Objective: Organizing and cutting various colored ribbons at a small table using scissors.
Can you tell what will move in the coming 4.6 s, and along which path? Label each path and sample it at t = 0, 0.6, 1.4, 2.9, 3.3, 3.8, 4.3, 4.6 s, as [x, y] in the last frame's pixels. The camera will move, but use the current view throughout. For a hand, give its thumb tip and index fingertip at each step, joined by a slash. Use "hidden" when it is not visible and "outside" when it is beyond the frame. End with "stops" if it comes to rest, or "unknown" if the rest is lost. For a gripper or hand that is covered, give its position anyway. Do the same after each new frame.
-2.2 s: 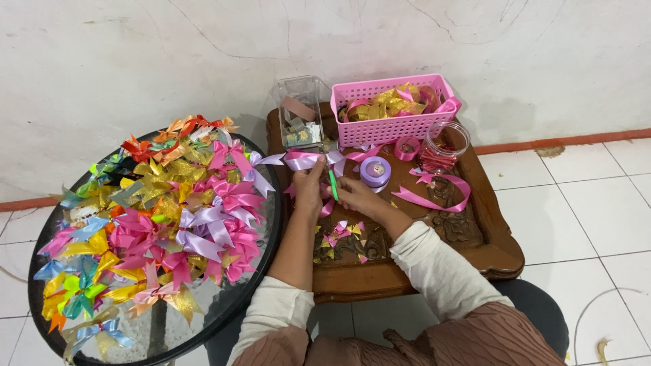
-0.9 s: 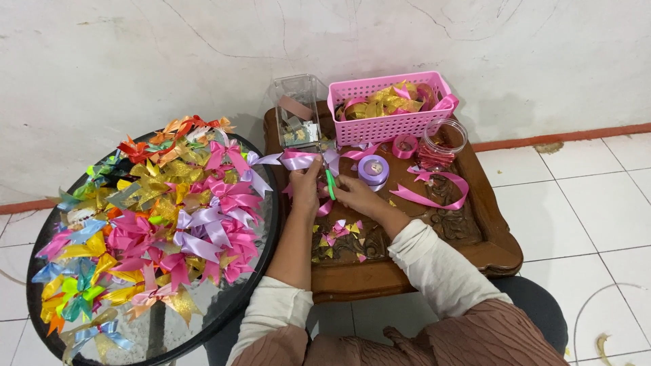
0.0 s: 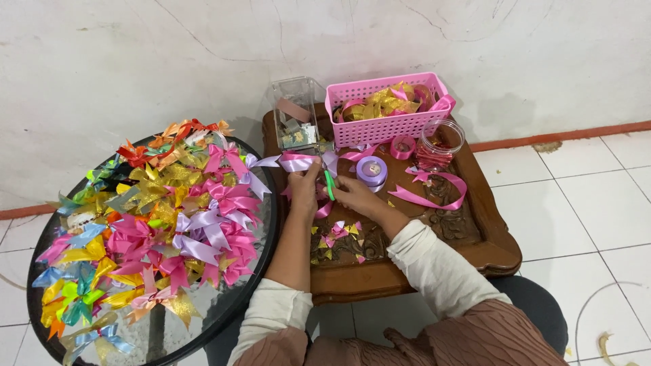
green-handled scissors: [329, 182] [330, 182] [339, 173] [354, 158] [349, 158] [359, 154] [354, 156] [352, 159]
lavender satin ribbon: [314, 159] [314, 159] [316, 158] [321, 163] [323, 162] [324, 149] [337, 158] [324, 157]
pink satin ribbon strip: [293, 158] [293, 158] [294, 158] [302, 158] [299, 174] [286, 175] [288, 185] [288, 185]
left hand: [324, 161]/[319, 161] [323, 161]/[318, 160] [324, 159]/[321, 160] [332, 167]/[334, 168] [333, 161]/[339, 169] [319, 159]/[308, 148] [344, 176]/[347, 163] [322, 163]/[325, 173]
right hand: [329, 190]/[332, 193] [329, 190]/[334, 194] [331, 177]/[334, 186] [342, 162]/[340, 168] [347, 171]/[349, 175] [357, 167]/[361, 172] [353, 167]/[353, 171] [348, 170]/[358, 183]

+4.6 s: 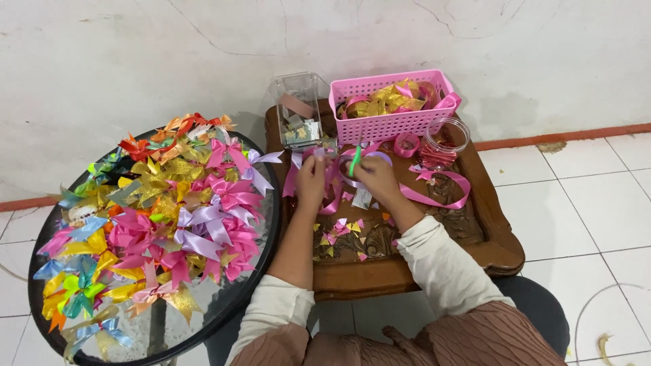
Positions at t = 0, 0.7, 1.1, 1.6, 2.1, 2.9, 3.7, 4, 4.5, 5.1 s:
green-handled scissors: [356, 157] [362, 156] [349, 165] [346, 167] [361, 153] [370, 151] [348, 165] stops
lavender satin ribbon: [328, 154] [332, 150] [320, 165] [325, 169] [327, 160] [346, 170] [343, 187] [344, 187] [346, 192] [347, 193]
left hand: [326, 160]/[329, 170] [341, 168]/[344, 168] [317, 151]/[318, 150] [316, 153]/[316, 145] [347, 173]/[348, 163] [333, 172]/[327, 143] [335, 162]/[330, 145] [338, 166]/[343, 169] [346, 167]/[351, 167] [335, 167]/[342, 168]
right hand: [352, 167]/[362, 180] [345, 163]/[345, 169] [340, 173]/[338, 179] [344, 177]/[346, 189] [345, 164]/[350, 165] [354, 155]/[356, 156] [344, 176]/[350, 178] stops

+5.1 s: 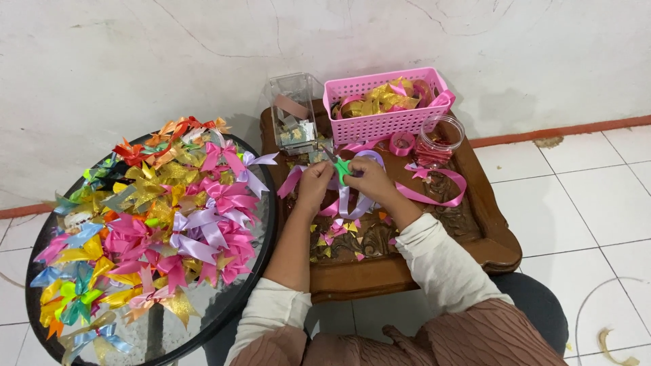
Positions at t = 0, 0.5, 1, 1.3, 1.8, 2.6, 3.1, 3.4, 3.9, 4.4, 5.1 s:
green-handled scissors: [341, 167] [346, 164] [349, 161] [347, 162] [347, 162] [348, 164] [356, 165] [357, 160] [351, 161] stops
lavender satin ribbon: [344, 193] [346, 193] [343, 181] [342, 181] [346, 188] [336, 172] [325, 166] [325, 161] [337, 170] [328, 167] [329, 169]
left hand: [331, 167]/[338, 168] [339, 167]/[343, 160] [334, 163]/[340, 164] [335, 165]/[340, 165] [342, 166]/[345, 168] [328, 156]/[332, 158] [298, 155]/[298, 147] [300, 151]/[298, 143] [331, 156]/[340, 157] [316, 154]/[331, 148] [316, 156]/[331, 157]
right hand: [342, 177]/[350, 177] [345, 173]/[351, 174] [347, 171]/[351, 172] [346, 172]/[352, 172] [346, 173]/[354, 173] [336, 178]/[344, 162] [343, 180]/[347, 161] [344, 174]/[352, 157] [343, 174]/[349, 158] stops

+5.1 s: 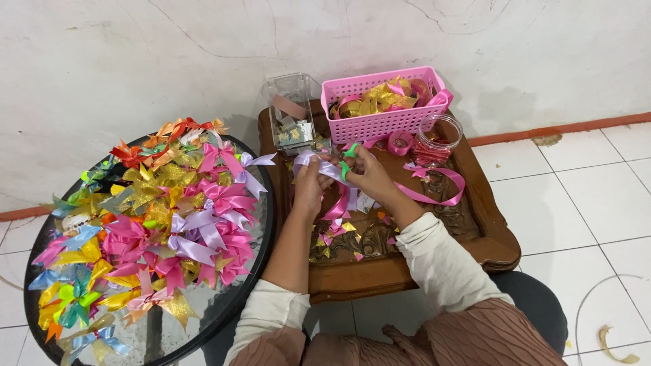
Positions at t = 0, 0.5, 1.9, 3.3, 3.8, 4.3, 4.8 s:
green-handled scissors: [347, 160] [342, 166] [349, 159] [352, 159] [353, 157] [354, 154] [366, 144]
lavender satin ribbon: [327, 169] [323, 169] [325, 162] [319, 161] [317, 162] [313, 162] [316, 157]
lavender ribbon roll: [370, 156] [370, 156] [370, 156] [370, 156] [370, 156] [350, 180] [375, 153]
left hand: [314, 156]/[329, 156] [310, 157]/[322, 156] [318, 151]/[325, 148] [343, 165]/[342, 160] [342, 167]/[339, 162] [324, 164]/[323, 160] [312, 157]/[310, 156]
right hand: [340, 172]/[343, 157] [341, 184]/[340, 165] [349, 178]/[346, 159] [350, 173]/[348, 153] [350, 174]/[351, 156] [351, 168]/[356, 154] [365, 160]/[375, 151]

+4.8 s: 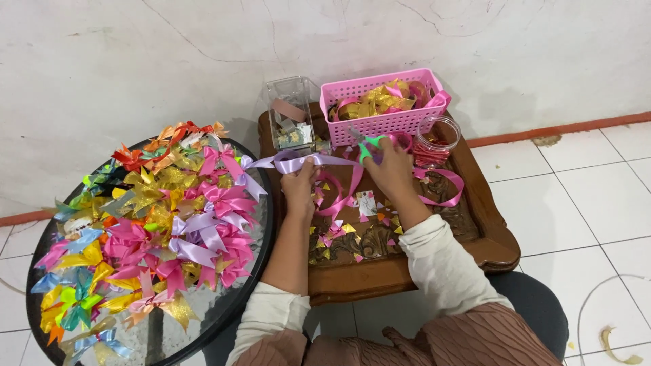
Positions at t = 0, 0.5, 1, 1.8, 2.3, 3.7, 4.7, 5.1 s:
green-handled scissors: [365, 145] [335, 189] [340, 184] [337, 190] [335, 187] stops
left hand: [312, 159]/[309, 158] [309, 159]/[305, 158] [314, 157]/[310, 156] [312, 158]/[308, 158] [316, 157]/[314, 159] [317, 151]/[319, 153] [316, 155]/[316, 151] [314, 150]/[331, 165]
right hand: [364, 161]/[374, 152] [336, 200]/[343, 210] [336, 192]/[336, 193] [335, 200]/[345, 213] [331, 195]/[343, 208] [328, 196]/[334, 209] [330, 190]/[329, 205] [331, 191]/[331, 208]

